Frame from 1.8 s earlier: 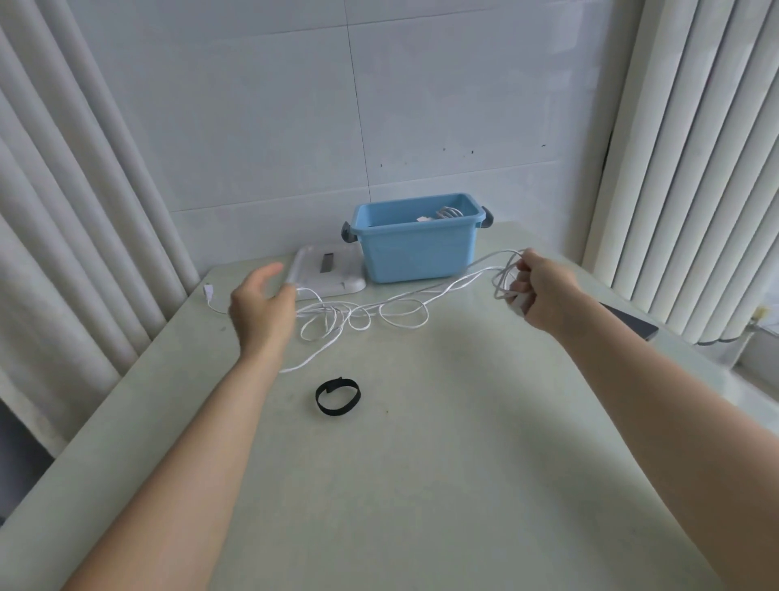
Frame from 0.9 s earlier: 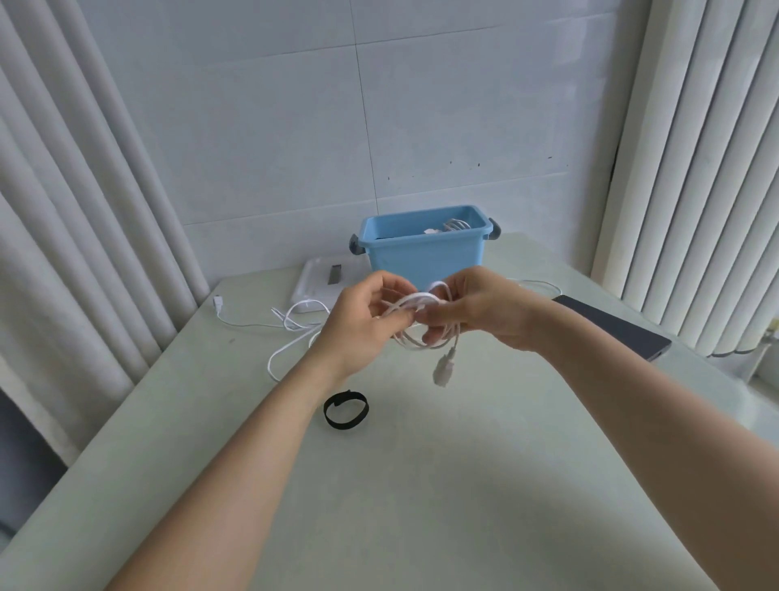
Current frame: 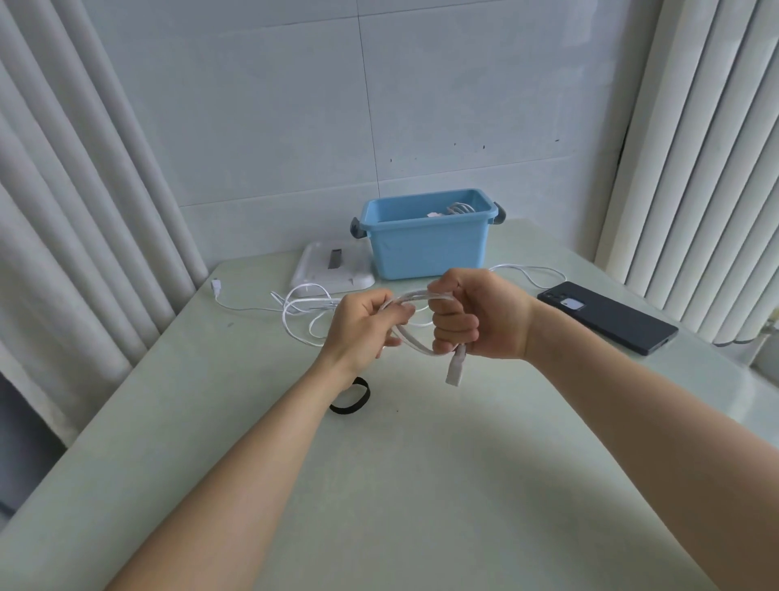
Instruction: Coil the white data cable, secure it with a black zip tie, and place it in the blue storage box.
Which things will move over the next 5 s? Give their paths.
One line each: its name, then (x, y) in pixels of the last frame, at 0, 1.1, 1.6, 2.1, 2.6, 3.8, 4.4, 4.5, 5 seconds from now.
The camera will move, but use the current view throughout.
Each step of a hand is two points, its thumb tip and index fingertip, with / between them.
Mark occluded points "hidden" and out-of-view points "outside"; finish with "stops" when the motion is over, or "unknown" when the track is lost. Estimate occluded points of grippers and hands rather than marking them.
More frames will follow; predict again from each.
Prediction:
white data cable: (414, 320) (439, 310) (413, 312) (422, 286) (479, 282) (460, 289) (424, 301) (424, 275) (469, 295)
left hand: (409, 307)/(395, 326) (439, 334)/(434, 339) (377, 274)/(364, 299) (385, 319)/(397, 327) (425, 295)/(431, 307) (441, 330)/(441, 337) (349, 248)/(357, 260) (356, 263)/(371, 273) (423, 342)/(442, 337)
right hand: (429, 294)/(460, 305) (505, 212)/(498, 235) (407, 276)/(442, 296) (522, 193)/(537, 200) (514, 239)/(525, 244) (477, 214)/(467, 237) (429, 241)/(466, 276) (455, 206)/(477, 247) (474, 253)/(476, 236)

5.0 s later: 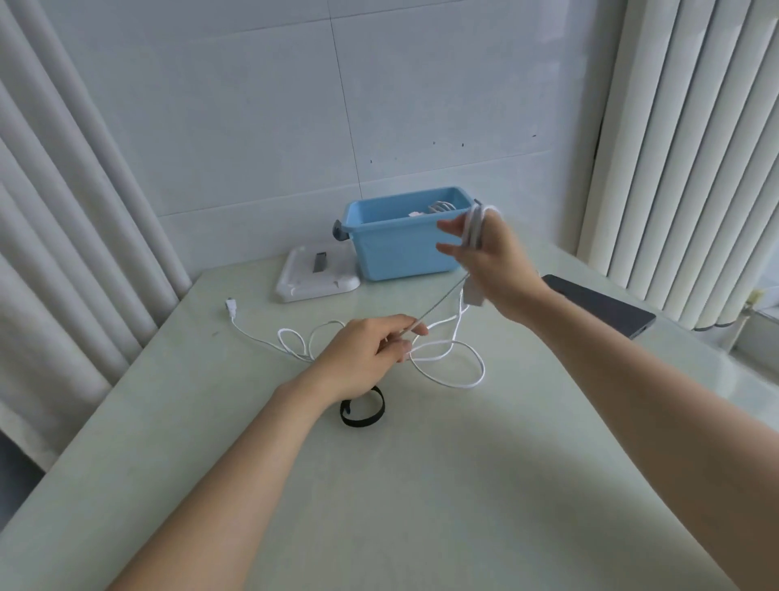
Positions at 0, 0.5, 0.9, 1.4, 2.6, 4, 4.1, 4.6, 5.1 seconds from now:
white data cable: (450, 292) (408, 295) (453, 289) (464, 279) (445, 262) (454, 246) (455, 236) (464, 260) (458, 294)
left hand: (406, 341)/(425, 336) (358, 288)/(355, 289) (314, 334)/(329, 308) (327, 338)/(386, 326) (374, 326)/(390, 307) (386, 310)/(375, 279) (398, 342)/(378, 297) (309, 307)/(317, 320) (271, 317)/(260, 324)
right hand: (453, 250)/(453, 234) (393, 262)/(434, 287) (481, 227)/(497, 250) (472, 217)/(479, 212) (432, 229)/(449, 248) (469, 183)/(505, 205) (477, 166)/(512, 196) (538, 231)/(548, 240) (519, 249)/(534, 261)

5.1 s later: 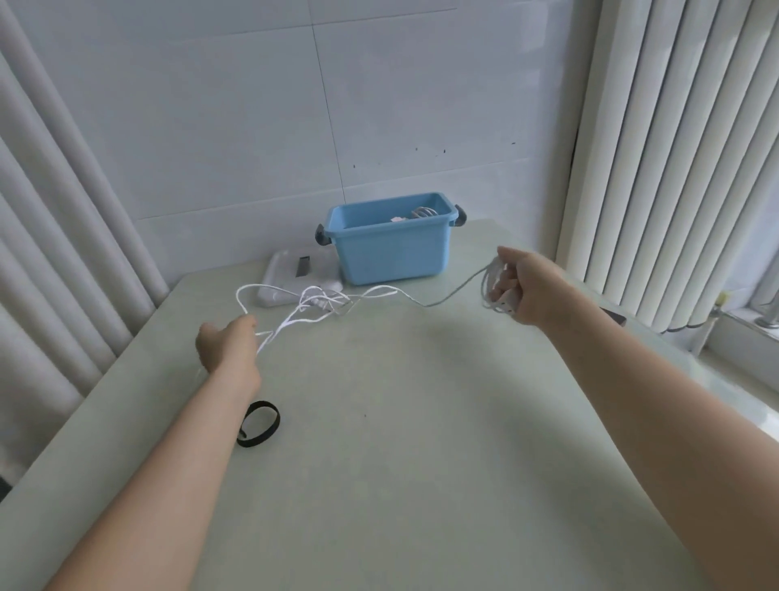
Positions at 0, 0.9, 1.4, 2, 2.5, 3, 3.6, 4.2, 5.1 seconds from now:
white data cable: (438, 299) (387, 254) (450, 242) (357, 307) (478, 233) (406, 301) (423, 288) (407, 288) (392, 287)
left hand: (252, 322)/(240, 329) (332, 321)/(346, 321) (401, 325)/(405, 325) (344, 287)/(354, 314) (377, 347)/(390, 345) (346, 326)/(373, 309) (294, 293)/(300, 289) (309, 299)/(315, 297) (344, 323)/(353, 294)
right hand: (498, 254)/(511, 266) (407, 200)/(415, 219) (444, 231)/(436, 228) (366, 244)/(399, 279) (477, 220)/(466, 212) (386, 314)/(427, 318) (416, 280)/(448, 296) (390, 304)/(409, 314) (373, 300)/(389, 309)

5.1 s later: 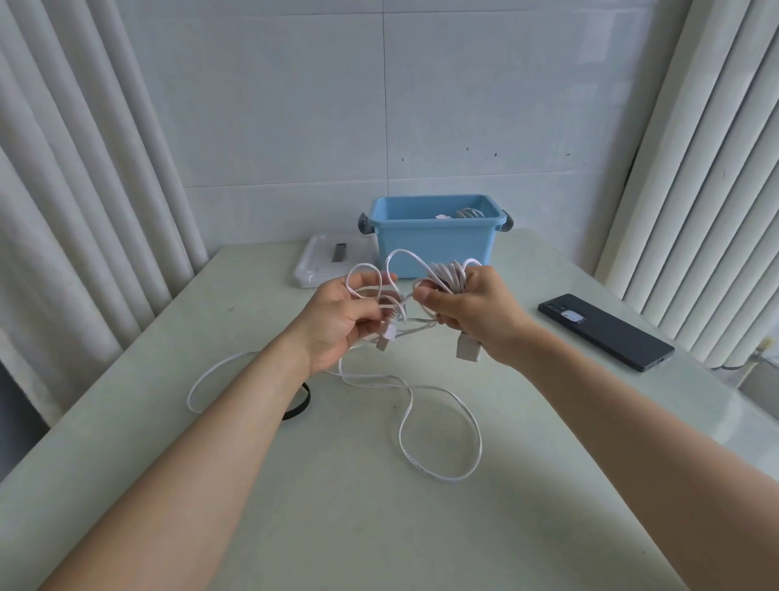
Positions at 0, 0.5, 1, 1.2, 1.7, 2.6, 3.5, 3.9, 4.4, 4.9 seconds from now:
white data cable: (438, 283) (444, 297) (479, 274) (454, 279) (434, 324) (456, 289) (435, 271) (514, 228) (458, 256) (448, 329)
left hand: (385, 313)/(398, 285) (366, 307)/(371, 304) (325, 297)/(328, 291) (348, 268)/(340, 246) (403, 273)/(407, 299) (346, 296)/(384, 294) (365, 285)/(363, 297) (432, 325)/(416, 367) (414, 289)/(405, 341) (412, 308)/(415, 280)
right hand: (418, 293)/(432, 305) (442, 280)/(458, 290) (467, 268)/(487, 277) (456, 252)/(459, 268) (438, 276)/(470, 301) (426, 317)/(465, 314) (479, 207)/(494, 250) (550, 186)/(549, 196) (436, 266)/(450, 284) (432, 300)/(485, 319)

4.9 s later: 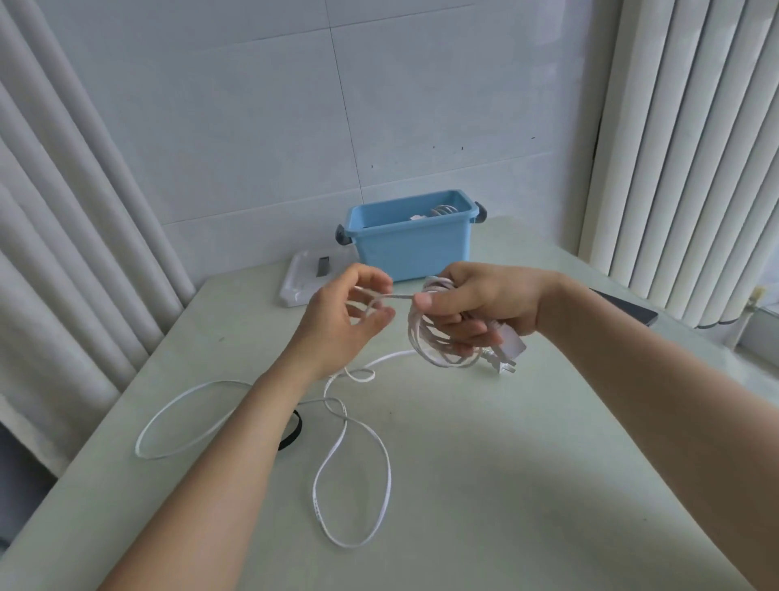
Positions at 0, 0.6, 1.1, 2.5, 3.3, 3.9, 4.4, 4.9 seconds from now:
white data cable: (428, 329) (400, 312) (462, 233) (421, 247) (426, 278) (450, 317) (445, 245) (436, 253)
left hand: (393, 313)/(391, 285) (391, 304)/(409, 294) (397, 334)/(403, 337) (398, 308)/(410, 329) (414, 311)/(414, 321) (366, 310)/(377, 308) (430, 366)/(440, 368) (385, 327)/(391, 322)
right hand: (407, 304)/(460, 314) (402, 275)/(407, 300) (484, 197)/(486, 208) (438, 214)/(435, 226) (403, 269)/(420, 295) (428, 293)/(466, 304) (465, 210)/(456, 211) (426, 265)/(439, 271)

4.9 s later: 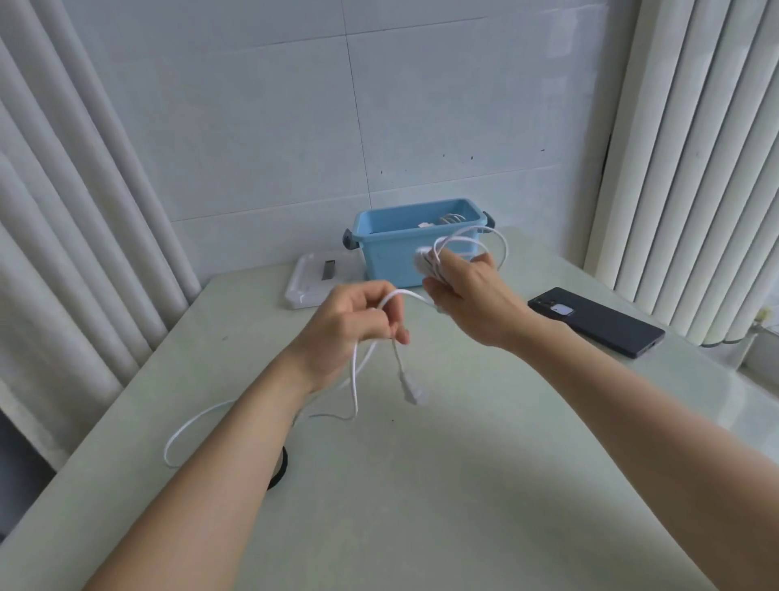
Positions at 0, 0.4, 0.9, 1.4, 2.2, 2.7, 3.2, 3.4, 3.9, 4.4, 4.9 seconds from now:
white data cable: (444, 262) (443, 293) (465, 275) (449, 291) (477, 269) (409, 344) (413, 336) (411, 327) (446, 274) (470, 249) (394, 338)
left hand: (391, 334)/(397, 329) (351, 290)/(374, 298) (343, 304)/(351, 308) (377, 307)/(385, 312) (426, 338)/(412, 340) (403, 307)/(375, 311) (403, 340)/(413, 331) (405, 323)/(417, 316) (386, 315)/(395, 328) (432, 342)/(448, 345) (383, 301)/(363, 309)
right hand: (433, 273)/(447, 280) (422, 300)/(462, 310) (449, 271)/(480, 288) (429, 263)/(458, 287) (465, 255)/(459, 261) (398, 292)/(402, 345) (406, 323)/(418, 338) (406, 298)/(427, 318) (464, 225)/(470, 252) (454, 256)/(457, 261) (378, 315)/(402, 347)

